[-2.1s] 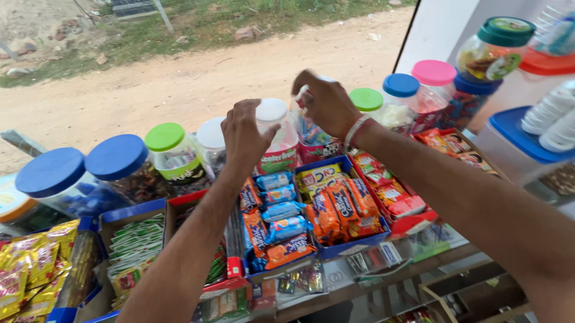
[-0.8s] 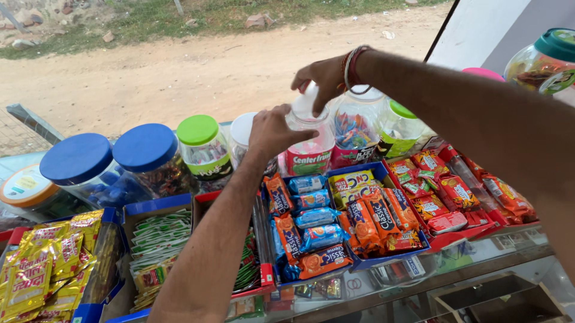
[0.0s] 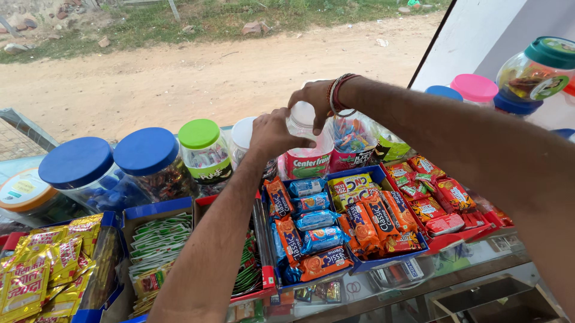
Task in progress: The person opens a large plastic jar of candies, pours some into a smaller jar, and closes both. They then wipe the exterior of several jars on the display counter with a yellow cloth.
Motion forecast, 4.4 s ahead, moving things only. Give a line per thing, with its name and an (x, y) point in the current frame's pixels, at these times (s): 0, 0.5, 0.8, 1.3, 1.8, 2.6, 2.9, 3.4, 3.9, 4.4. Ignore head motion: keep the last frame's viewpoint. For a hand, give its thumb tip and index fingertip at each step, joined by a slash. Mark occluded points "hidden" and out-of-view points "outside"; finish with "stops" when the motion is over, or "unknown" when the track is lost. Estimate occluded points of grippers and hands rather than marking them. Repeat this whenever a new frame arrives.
bunch of small red candy packets: hidden hidden hidden hidden hidden hidden (409, 174) (417, 179) (415, 183) (416, 188)
left hand: (314, 147)/(290, 114) (316, 147)/(290, 113) (316, 146)/(289, 112) (351, 132)/(338, 110) (397, 201)/(402, 176) (402, 196)/(396, 183) (405, 192)/(401, 179) (409, 195)/(408, 181) (410, 198)/(412, 187) (416, 195)/(419, 187)
right hand: (319, 134)/(291, 106) (302, 134)/(307, 107) (301, 131)/(304, 105) (397, 141)/(400, 128) (427, 201)/(415, 174) (417, 191)/(412, 179) (414, 183)/(407, 173) (427, 183)/(421, 175) (418, 192)/(417, 182) (418, 190)/(414, 178)

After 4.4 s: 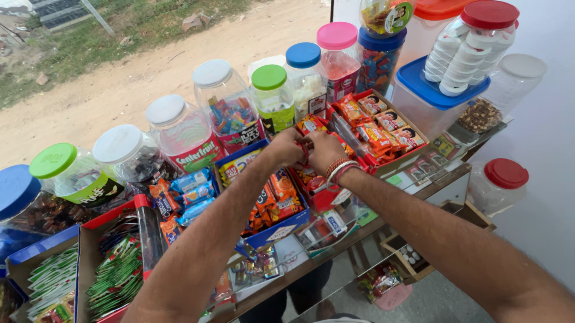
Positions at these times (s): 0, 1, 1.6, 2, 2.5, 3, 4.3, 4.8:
bunch of small red candy packets: (305, 151) hidden (336, 134) hidden hidden hidden hidden hidden
left hand: (306, 157)/(309, 149) (350, 133)/(348, 128) (337, 108)/(332, 100) (391, 170)/(393, 171) outside unknown
right hand: (307, 152)/(303, 141) (348, 118)/(336, 110) (344, 108)/(332, 106) (392, 172)/(369, 169) outside unknown

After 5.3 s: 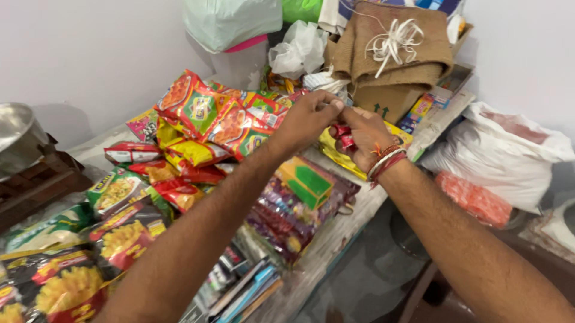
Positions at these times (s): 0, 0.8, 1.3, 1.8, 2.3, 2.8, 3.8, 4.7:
yellow cloth: (352, 137) (352, 137) (352, 137) (373, 152) (383, 149) (405, 128) (400, 141) (379, 145)
bunch of small red candy packets: (343, 137) (320, 153) (350, 141) (379, 125) (379, 125) (379, 125) (379, 125) hidden
left hand: (340, 105)/(341, 109) (321, 133)/(313, 137) (338, 130)/(336, 123) (362, 165)/(359, 158) (387, 172)/(376, 150) (342, 132)/(341, 133) (358, 132)/(358, 130) (348, 119)/(349, 105)
right hand: (340, 105)/(336, 118) (308, 141)/(308, 146) (341, 131)/(341, 137) (358, 104)/(361, 112) (342, 110)/(347, 117) (340, 132)/(341, 137) (378, 139)/(381, 126) (358, 108)/(352, 93)

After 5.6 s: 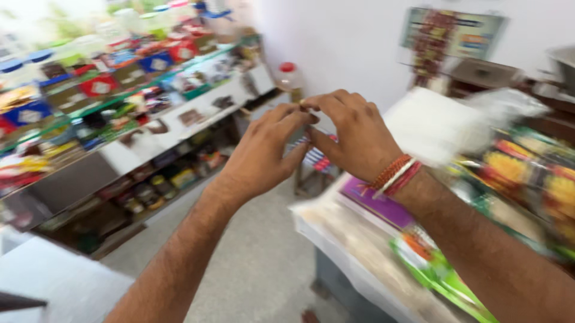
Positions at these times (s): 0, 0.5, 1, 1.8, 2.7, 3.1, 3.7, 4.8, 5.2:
left hand: (305, 147)/(312, 122) (134, 118)/(125, 96) (14, 101)/(1, 86) outside outside outside outside outside outside
right hand: (314, 136)/(308, 105) (141, 109)/(130, 88) (35, 93)/(23, 76) (0, 77)/outside outside outside outside outside outside

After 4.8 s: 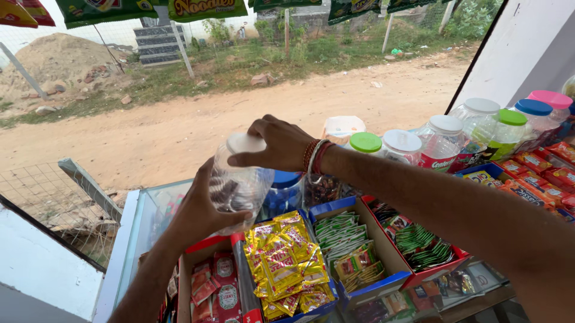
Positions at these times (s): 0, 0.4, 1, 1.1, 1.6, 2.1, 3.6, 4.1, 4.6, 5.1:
clear ribbed plastic jar with dark candies: (239, 184) (236, 187) (224, 183) (221, 183) (215, 198) (182, 207) (142, 188) (103, 206) (219, 203) outside
white lid of the ribbed jar: (246, 144) (245, 152) (236, 156) (234, 157) (232, 185) (221, 170) (148, 151) (78, 178) (211, 170) hidden
left hand: (247, 214)/(214, 159) (244, 222)/(207, 161) (231, 224)/(195, 158) (228, 223)/(192, 157) (221, 235)/(192, 162) (207, 237)/(131, 186) (185, 216)/(97, 165) (168, 231)/(60, 178) (258, 234)/(193, 158) outside
right hand: (233, 165)/(256, 137) (237, 179)/(253, 141) (234, 187)/(241, 143) (234, 188)/(239, 141) (257, 193)/(208, 163) (248, 208)/(214, 134) (147, 147)/(225, 160) (107, 181)/(99, 139) (223, 164)/(243, 115) outside

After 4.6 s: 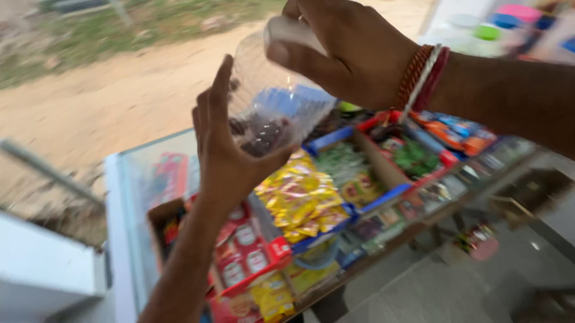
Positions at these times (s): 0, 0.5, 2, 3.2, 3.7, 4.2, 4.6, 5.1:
clear ribbed plastic jar with dark candies: (274, 99) outside hidden hidden hidden hidden hidden hidden
white lid of the ribbed jar: (295, 36) outside hidden hidden hidden hidden hidden hidden
left hand: (292, 147)/(227, 67) outside unknown
right hand: (275, 57)/(279, 12) outside unknown

